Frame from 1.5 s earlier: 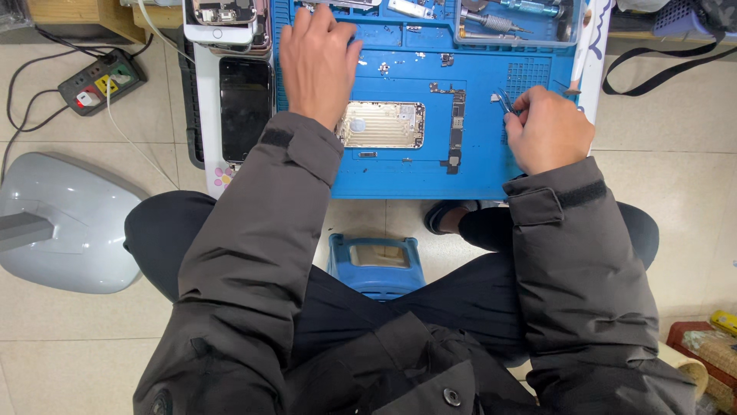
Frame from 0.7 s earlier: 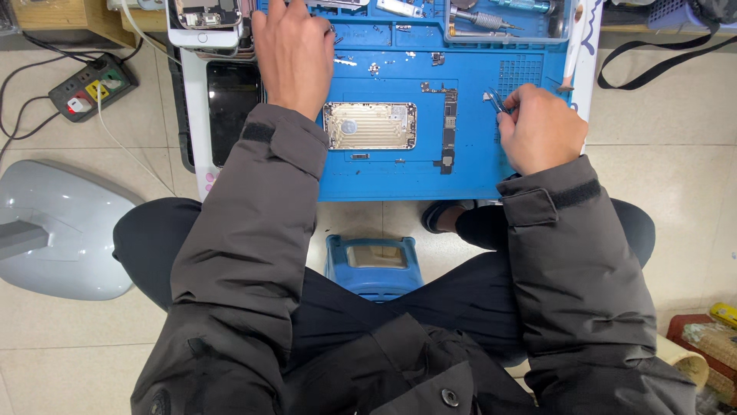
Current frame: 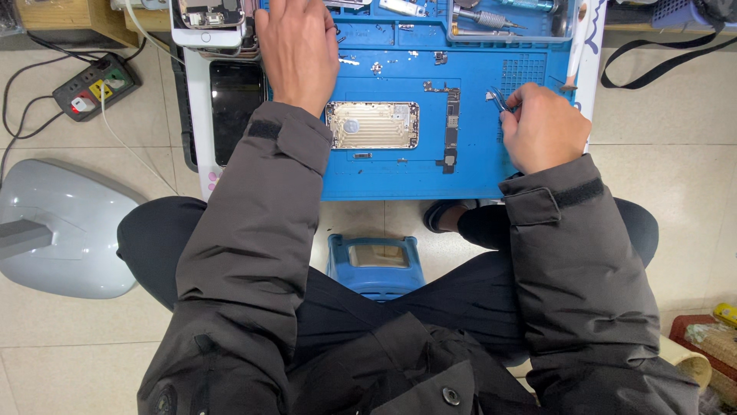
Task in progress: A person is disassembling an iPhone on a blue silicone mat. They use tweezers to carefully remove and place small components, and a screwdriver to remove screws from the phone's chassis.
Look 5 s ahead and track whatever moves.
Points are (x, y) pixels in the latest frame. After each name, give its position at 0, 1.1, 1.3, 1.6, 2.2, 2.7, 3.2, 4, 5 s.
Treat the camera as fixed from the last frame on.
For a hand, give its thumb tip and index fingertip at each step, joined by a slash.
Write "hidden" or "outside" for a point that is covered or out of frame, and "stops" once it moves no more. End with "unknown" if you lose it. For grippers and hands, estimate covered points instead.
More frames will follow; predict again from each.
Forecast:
curved metal tweezers: (502, 105) (505, 120) stops
left hand: (333, 26)/(324, 28) (398, 128)/(407, 124) (402, 129)/(409, 125) (404, 133)/(410, 129) (405, 134)/(410, 132) (406, 133)/(406, 132) (407, 135)/(408, 134) (401, 135)/(403, 134) (403, 135)/(402, 134)
right hand: (507, 114)/(512, 109) (426, 134)/(416, 131) (430, 128)/(422, 125) (428, 129)/(421, 127) (420, 133)/(415, 132) (419, 135)/(416, 133) (420, 140)/(416, 133) (417, 141)/(412, 132) (417, 132)/(410, 132)

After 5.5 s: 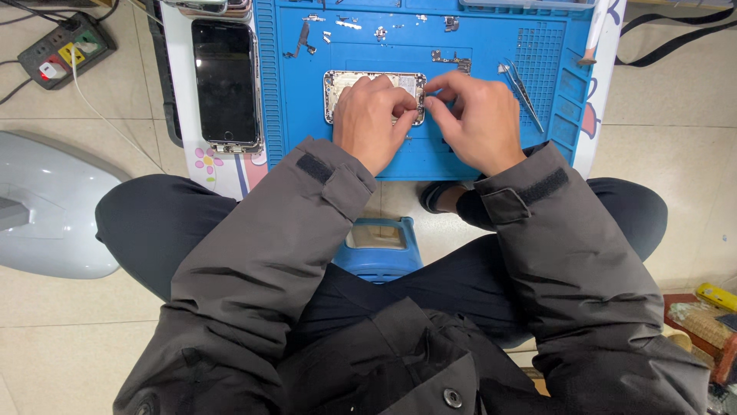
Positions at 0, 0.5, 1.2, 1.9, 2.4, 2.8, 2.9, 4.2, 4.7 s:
right hand: (430, 99)/(427, 91) (425, 101)/(424, 95) (430, 102)/(422, 98) (427, 102)/(424, 95) (423, 102)/(428, 91) (429, 109)/(426, 95) (424, 108)/(428, 96) (528, 59)/(530, 62) (503, 75)/(501, 58)

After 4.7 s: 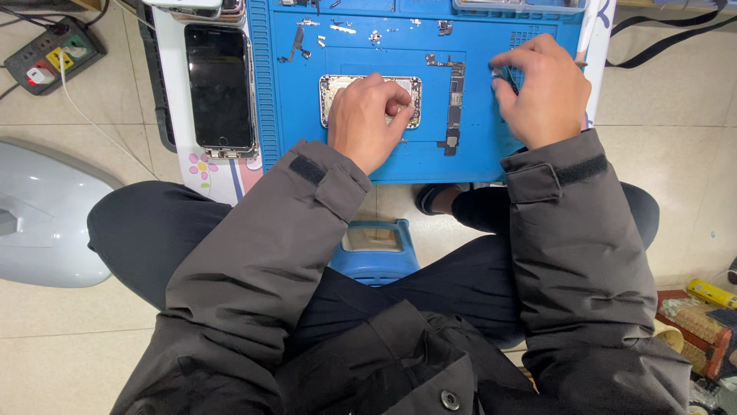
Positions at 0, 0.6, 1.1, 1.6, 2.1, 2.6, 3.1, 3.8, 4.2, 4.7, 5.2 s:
small silver metal bracket: (495, 73) (492, 72) (486, 70) (485, 62) (468, 62) (419, 102) (413, 117) stops
left hand: (409, 107)/(408, 103) (410, 107)/(408, 103) (410, 108)/(407, 103) (412, 109)/(410, 103) (420, 101)/(420, 92) (417, 105)/(422, 100) (405, 112)/(408, 117) stops
right hand: (496, 78)/(494, 62) (496, 74)/(494, 63) (495, 67)/(486, 61) (493, 58)/(491, 58) (473, 67)/(469, 68) (423, 103)/(418, 103) (422, 124)/(421, 89) (422, 123)/(419, 114) (421, 124)/(418, 113) (422, 121)/(418, 112) (416, 113)/(418, 111)

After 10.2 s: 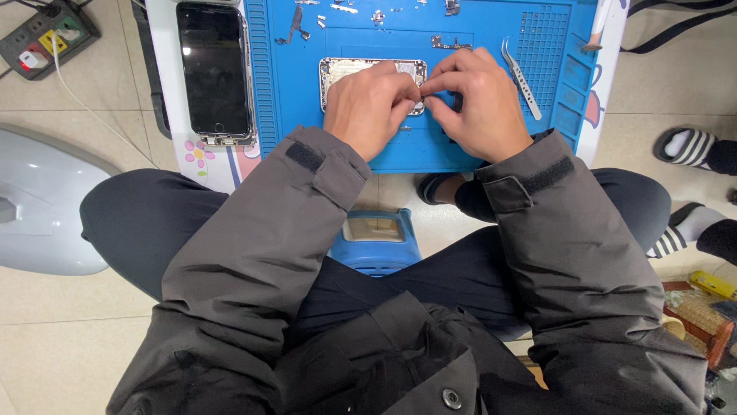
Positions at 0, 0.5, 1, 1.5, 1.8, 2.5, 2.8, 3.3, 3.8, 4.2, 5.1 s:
left hand: (413, 96)/(413, 98) (414, 99)/(409, 99) (410, 97)/(412, 98) (413, 99)/(410, 97) (414, 100)/(410, 98) (401, 98)/(404, 87) (395, 94)/(402, 88) (391, 97)/(398, 93) (398, 99)/(394, 96) (399, 98)/(401, 98) (406, 113)/(414, 105)
right hand: (427, 96)/(421, 91) (426, 98)/(420, 88) (427, 98)/(420, 89) (427, 98)/(421, 88) (427, 99)/(424, 95) (423, 109)/(414, 101) (421, 110)/(417, 102) (419, 112)/(411, 104) (419, 115)/(415, 101) (420, 115)/(416, 104) (419, 112)/(413, 99)

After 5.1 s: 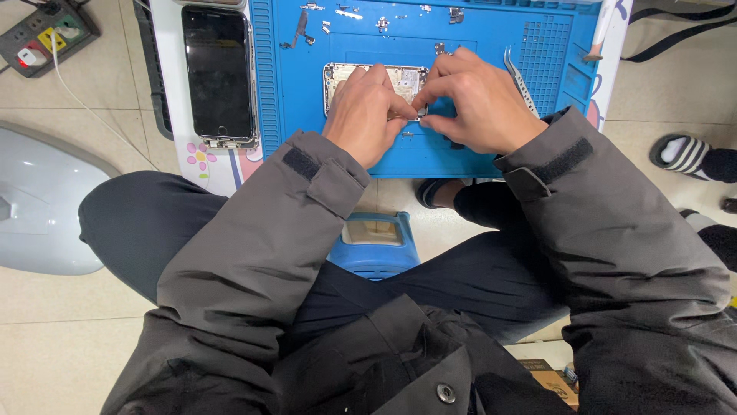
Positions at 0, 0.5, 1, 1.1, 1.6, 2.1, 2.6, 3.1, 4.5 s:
curved metal tweezers: (522, 85) (522, 85) (523, 86) (523, 86) (524, 87) (522, 77) (526, 81) (526, 81) (495, 95)
left hand: (409, 118)/(417, 110) (411, 118)/(417, 109) (410, 116)/(417, 108) (408, 117)/(417, 107) (408, 115)/(418, 106) (408, 113)/(411, 108) (318, 130)/(324, 137) (326, 138)/(329, 145) (320, 130)/(330, 142)
right hand: (423, 118)/(417, 104) (423, 117)/(422, 106) (432, 120)/(426, 96) (449, 94)/(451, 76) (519, 91)/(534, 86) (520, 84)/(536, 79) (560, 33)/(564, 34) (575, 32)/(585, 34) (480, 97)/(487, 86)

